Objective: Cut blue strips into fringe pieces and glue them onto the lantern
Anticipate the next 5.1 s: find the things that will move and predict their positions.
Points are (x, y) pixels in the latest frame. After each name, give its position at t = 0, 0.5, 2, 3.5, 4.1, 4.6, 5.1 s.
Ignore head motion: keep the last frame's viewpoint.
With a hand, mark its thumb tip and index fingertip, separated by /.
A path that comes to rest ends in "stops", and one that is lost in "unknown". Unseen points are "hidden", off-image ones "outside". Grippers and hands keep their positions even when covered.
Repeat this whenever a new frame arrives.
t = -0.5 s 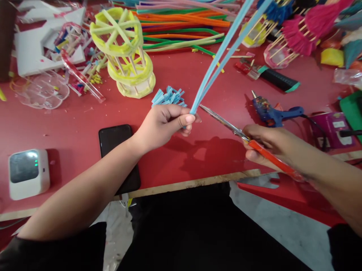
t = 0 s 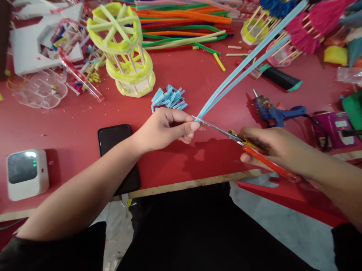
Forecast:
long light blue pipe cleaner strips: (240, 72) (236, 77) (207, 91) (192, 79) (184, 77) (231, 65) (229, 73)
scissors with red and yellow handles: (244, 145) (245, 147) (235, 148) (214, 137) stops
short light blue pipe cleaner pieces: hidden (187, 138) (182, 135) (179, 109) (184, 104) (187, 108) (185, 106)
left hand: (209, 130)/(201, 135) (216, 133)/(201, 139) (196, 127)/(196, 132) (184, 95)/(184, 104) (187, 100)/(186, 109) (195, 103)/(190, 114) (193, 100)/(192, 111)
right hand: (227, 156)/(253, 151) (225, 159)/(252, 153) (216, 158)/(249, 159) (197, 114)/(185, 116) (191, 120)/(192, 116) (195, 100)/(196, 105) (194, 103)/(201, 102)

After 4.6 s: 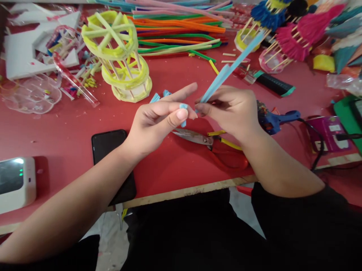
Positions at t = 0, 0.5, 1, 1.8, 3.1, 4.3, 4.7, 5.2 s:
long light blue pipe cleaner strips: (226, 72) (225, 79) (221, 87) (229, 83) (214, 81) (177, 82) (177, 75) (173, 71)
short light blue pipe cleaner pieces: (183, 114) (182, 112) (175, 101) (172, 108) hidden hidden hidden hidden
left hand: (192, 109)/(186, 120) (190, 106)/(189, 117) (181, 99)/(183, 108) (176, 104)/(167, 91) (193, 130)/(192, 108) (194, 116)/(180, 103) (190, 111)/(180, 100) (191, 110)/(175, 104)
right hand: (191, 105)/(193, 110) (191, 108)/(198, 107) (190, 110)/(194, 114) (195, 108)/(195, 111) (183, 119)/(190, 116) (184, 132)/(184, 119) (186, 124)/(178, 118) (185, 120)/(190, 122)

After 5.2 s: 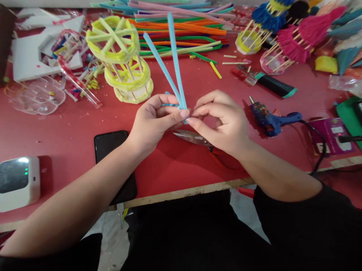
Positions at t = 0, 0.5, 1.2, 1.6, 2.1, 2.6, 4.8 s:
long light blue pipe cleaner strips: (174, 74) (184, 73) (182, 83) (184, 77) (177, 78) (183, 76) (196, 84)
scissors with red and yellow handles: (209, 145) (209, 145) (209, 145) (209, 145) (209, 145) (209, 145) (260, 146)
left hand: (192, 111)/(175, 106) (199, 117)/(181, 104) (199, 115)/(176, 106) (201, 119)/(180, 107) (199, 121)/(178, 107) (201, 123)/(180, 110) (191, 129)/(197, 110)
right hand: (186, 121)/(190, 124) (187, 125)/(191, 128) (190, 127)/(185, 127) (191, 128)/(184, 130) (188, 130)/(179, 136) (189, 130)/(186, 138) (249, 160)/(260, 156)

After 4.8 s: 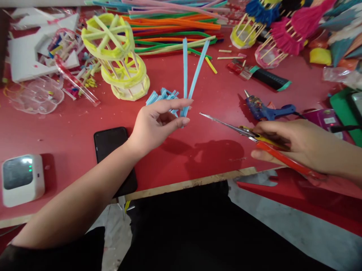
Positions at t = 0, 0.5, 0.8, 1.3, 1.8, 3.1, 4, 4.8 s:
long light blue pipe cleaner strips: (190, 78) (196, 88) (197, 91) (199, 98) (183, 90) (210, 82) (199, 96) (201, 101)
scissors with red and yellow handles: (253, 137) (249, 138) (246, 139) (242, 140) (225, 130) (218, 134) stops
left hand: (187, 123)/(192, 104) (187, 130)/(197, 112) (190, 133)/(197, 115) (189, 137)/(196, 120) (185, 126)/(190, 107) (167, 103)/(163, 93) (194, 116)/(188, 104) (196, 113)/(186, 107)

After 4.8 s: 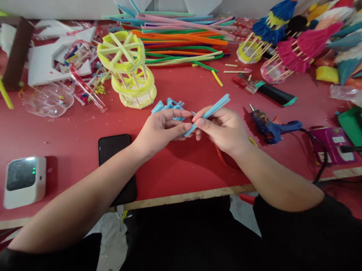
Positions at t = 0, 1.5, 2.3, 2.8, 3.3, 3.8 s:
long light blue pipe cleaner strips: (207, 115) (200, 118) (183, 106) (183, 109) (192, 108) (188, 106)
left hand: (202, 127)/(192, 119) (202, 143)/(189, 124) (197, 126)/(181, 111) (198, 133)/(183, 125) (203, 141)/(183, 123) (199, 135)/(183, 119)
right hand: (191, 124)/(193, 122) (184, 131)/(189, 131) (187, 137)/(184, 139) (188, 140)/(189, 142) (190, 128)/(192, 124) (184, 136)/(189, 133)

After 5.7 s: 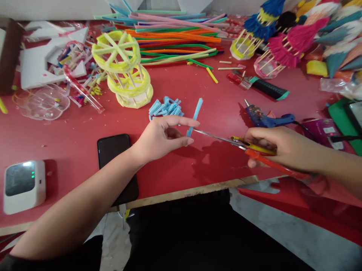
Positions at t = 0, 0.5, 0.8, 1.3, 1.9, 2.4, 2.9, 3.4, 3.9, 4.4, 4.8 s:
long light blue pipe cleaner strips: (196, 115) (197, 117) (197, 117) (198, 117) (199, 118) (193, 109) (189, 102) (193, 111) (199, 114) (197, 120) (196, 119)
scissors with red and yellow handles: hidden (244, 148) (245, 148) (245, 148) (243, 148) (240, 144) (219, 119) (216, 116) stops
short light blue pipe cleaner pieces: hidden hidden hidden hidden hidden (188, 131) (186, 125) (188, 131) (181, 118) (186, 120) (188, 125)
left hand: (194, 143)/(199, 127) (196, 145)/(200, 127) (194, 145)/(199, 127) (194, 144)/(199, 128) (194, 145)/(200, 128) (191, 140)/(196, 121) (192, 134)/(193, 114) (192, 140)/(198, 128) (189, 123)/(181, 105) (192, 127)/(183, 108) (193, 133)/(188, 112)

